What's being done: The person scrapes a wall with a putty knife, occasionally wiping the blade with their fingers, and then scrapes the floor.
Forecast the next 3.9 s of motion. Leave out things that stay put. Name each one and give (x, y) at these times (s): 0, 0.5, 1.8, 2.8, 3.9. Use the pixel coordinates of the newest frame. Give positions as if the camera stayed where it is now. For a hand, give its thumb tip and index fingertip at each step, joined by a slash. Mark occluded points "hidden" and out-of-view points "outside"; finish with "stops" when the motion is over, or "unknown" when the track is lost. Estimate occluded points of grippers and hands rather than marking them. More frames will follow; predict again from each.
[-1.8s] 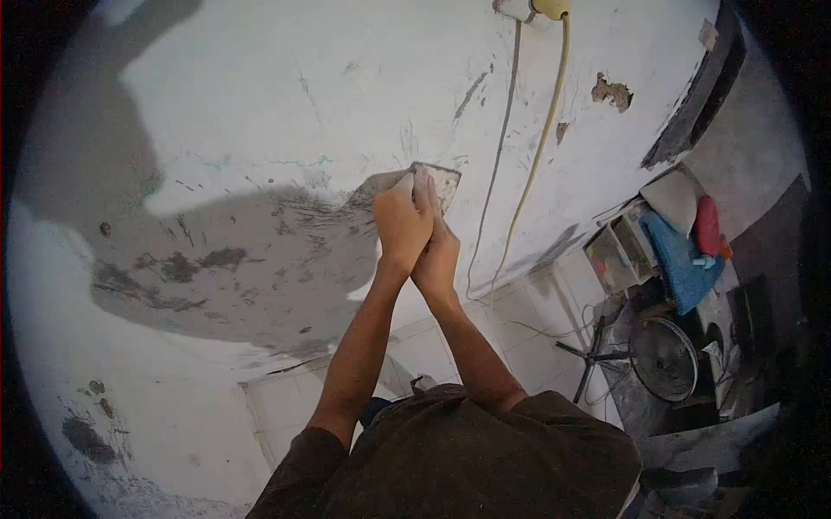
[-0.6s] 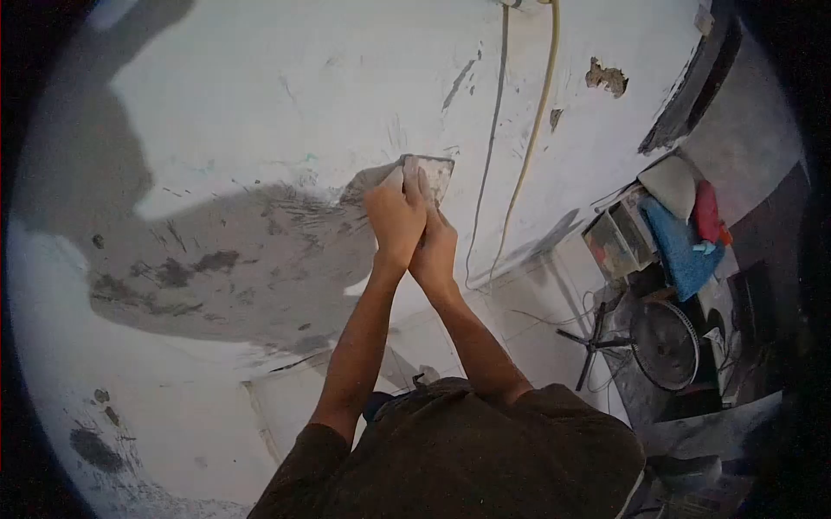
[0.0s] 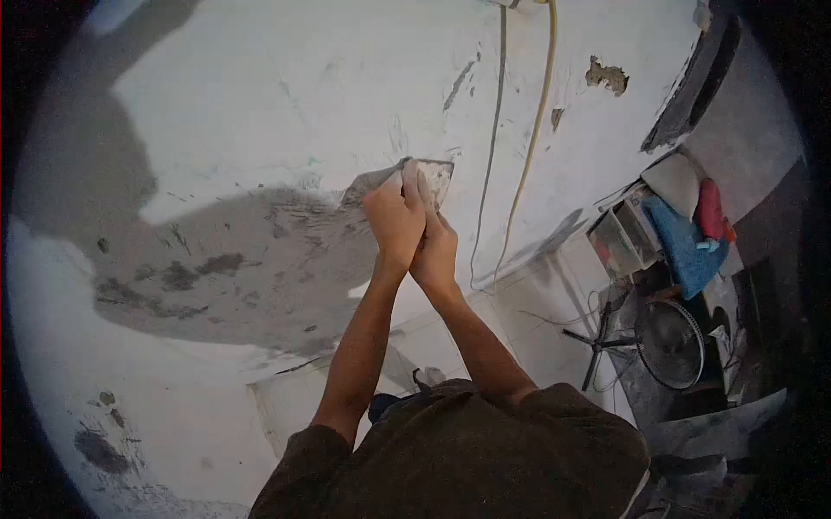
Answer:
putty knife with wooden handle: (425, 196) (425, 188) (428, 189) (384, 313) (404, 284)
left hand: (414, 165)/(411, 183) (411, 156)/(406, 177) (416, 167)/(413, 186) (365, 320)/(369, 320) (386, 302)/(389, 308)
right hand: (407, 220)/(428, 173) (406, 217)/(424, 167) (401, 214)/(429, 165) (392, 329)/(399, 332) (383, 290)/(411, 306)

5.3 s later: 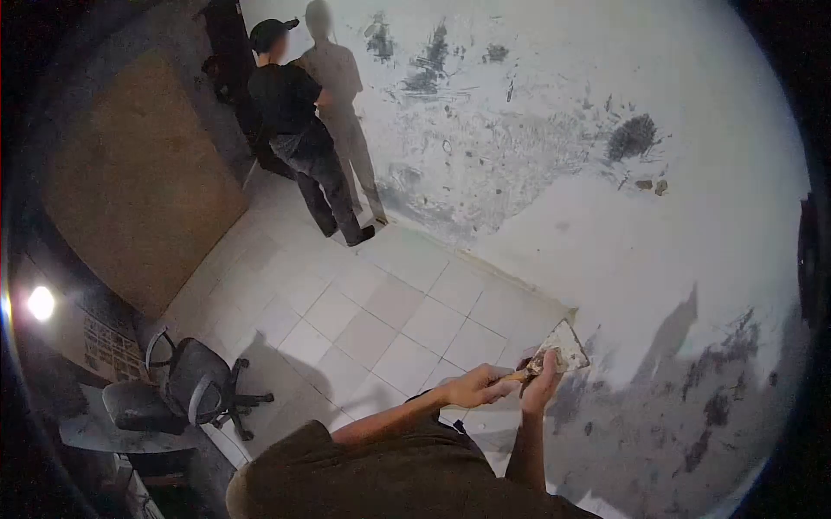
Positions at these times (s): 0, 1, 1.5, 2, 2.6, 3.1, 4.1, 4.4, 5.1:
putty knife with wooden handle: (539, 363) (500, 364) (485, 339) (475, 324) (470, 319) (479, 334) (554, 224) (566, 206) (609, 148)
left hand: (516, 385)/(519, 389) (498, 344)/(510, 349) (477, 324)/(491, 329) (461, 303)/(478, 312) (459, 299)/(474, 304) (474, 313)/(485, 321) (546, 185)/(548, 197) (566, 182)/(563, 189) (604, 135)/(605, 142)
right hand: (555, 353)/(540, 353) (507, 349)/(497, 349) (504, 336)/(500, 357) (491, 312)/(479, 329) (480, 307)/(473, 319) (489, 318)/(476, 326) (567, 211)/(554, 222) (576, 202)/(564, 206) (611, 141)/(604, 146)

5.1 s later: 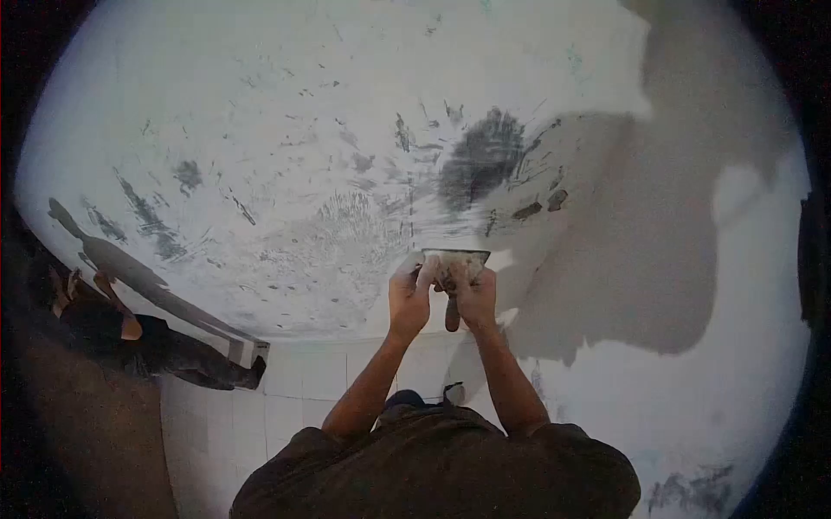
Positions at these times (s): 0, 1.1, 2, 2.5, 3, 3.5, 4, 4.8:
putty knife with wooden handle: (453, 282) (446, 209) (496, 208) (547, 161) (567, 146) (570, 146) (577, 146) (575, 156)
left hand: (433, 260)/(439, 271) (429, 188)/(439, 202) (495, 183)/(498, 187) (553, 139)/(540, 145) (582, 123)/(567, 125) (585, 122)/(569, 125) (587, 124)/(574, 124) (587, 131)/(570, 137)
right hand: (454, 259)/(442, 270) (445, 225)/(438, 226) (524, 207)/(512, 214) (570, 145)/(550, 159) (586, 129)/(564, 134) (588, 129)/(565, 138) (597, 131)/(572, 138) (594, 140)/(568, 151)

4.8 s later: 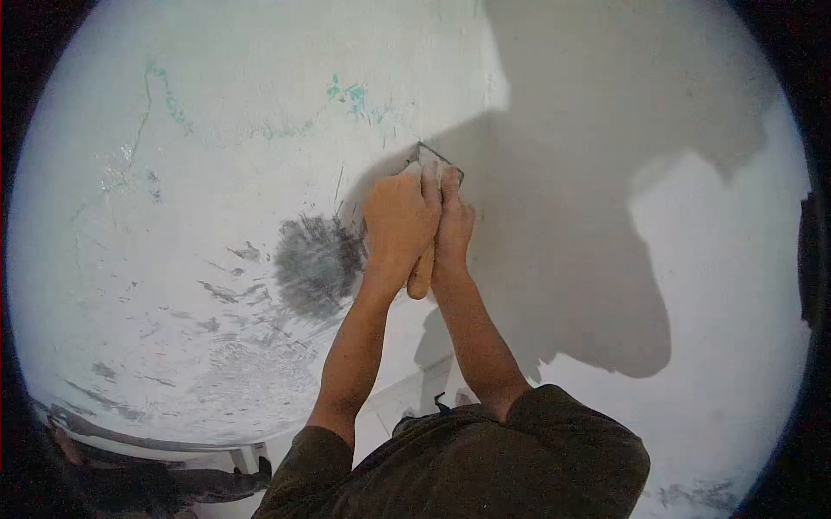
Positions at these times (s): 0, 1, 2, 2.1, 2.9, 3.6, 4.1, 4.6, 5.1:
putty knife with wooden handle: (430, 211) (440, 206) (445, 208) (446, 203) (446, 206) (446, 199) stops
left hand: (431, 174)/(413, 188) (438, 172)/(428, 183) (445, 173)/(434, 187) (444, 168)/(431, 181) (444, 168)/(430, 183) (438, 164)/(428, 185) (439, 158)/(429, 178) (438, 156)/(426, 172) (435, 162)/(427, 181)
right hand: (450, 175)/(422, 204) (466, 166)/(441, 189) (464, 169)/(441, 194) (463, 165)/(440, 192) (463, 168)/(440, 197) (463, 160)/(443, 190) (460, 162)/(438, 183) (456, 158)/(437, 185) (450, 161)/(435, 179)

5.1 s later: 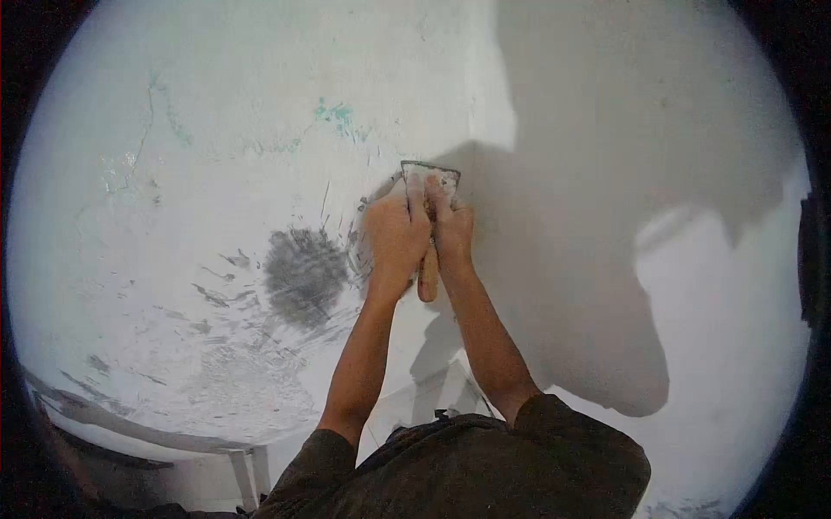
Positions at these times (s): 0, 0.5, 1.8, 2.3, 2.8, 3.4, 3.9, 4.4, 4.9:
putty knife with wooden handle: (430, 217) (427, 214) (422, 221) (419, 220) (417, 219) (385, 227) (351, 234) (322, 208) (322, 206)
left hand: (418, 181)/(411, 200) (419, 177)/(410, 197) (411, 179)/(403, 199) (413, 179)/(404, 199) (406, 182)/(401, 197) (357, 184)/(360, 204) (312, 190)/(324, 216) (285, 162)/(293, 198) (284, 158)/(295, 195)
right hand: (434, 180)/(420, 198) (433, 176)/(418, 193) (430, 180)/(411, 205) (430, 178)/(412, 199) (426, 180)/(409, 204) (385, 181)/(369, 191) (352, 178)/(340, 184) (324, 149)/(318, 183) (325, 144)/(317, 174)

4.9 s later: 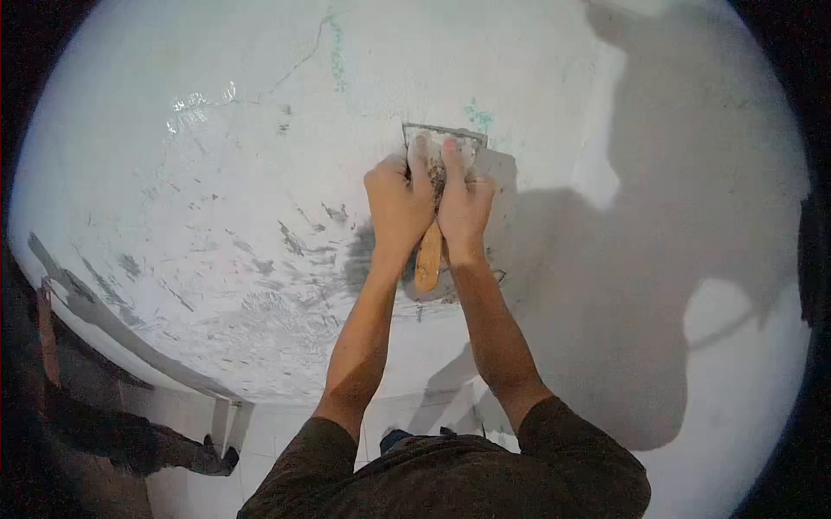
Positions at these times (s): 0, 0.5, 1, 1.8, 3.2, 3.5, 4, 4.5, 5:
putty knife with wooden handle: (436, 192) (434, 193) (429, 192) (426, 189) (418, 198) (411, 191) (419, 175) (423, 184) (424, 183)
left hand: (421, 144)/(415, 176) (421, 144)/(413, 177) (418, 138)/(409, 168) (417, 136)/(406, 166) (400, 145)/(397, 176) (392, 137)/(387, 170) (401, 121)/(395, 154) (404, 129)/(400, 161) (404, 133)/(399, 167)
right hand: (454, 145)/(436, 166) (453, 145)/(436, 174) (450, 145)/(432, 186) (448, 142)/(426, 179) (436, 147)/(421, 169) (425, 140)/(414, 172) (434, 130)/(426, 160) stops

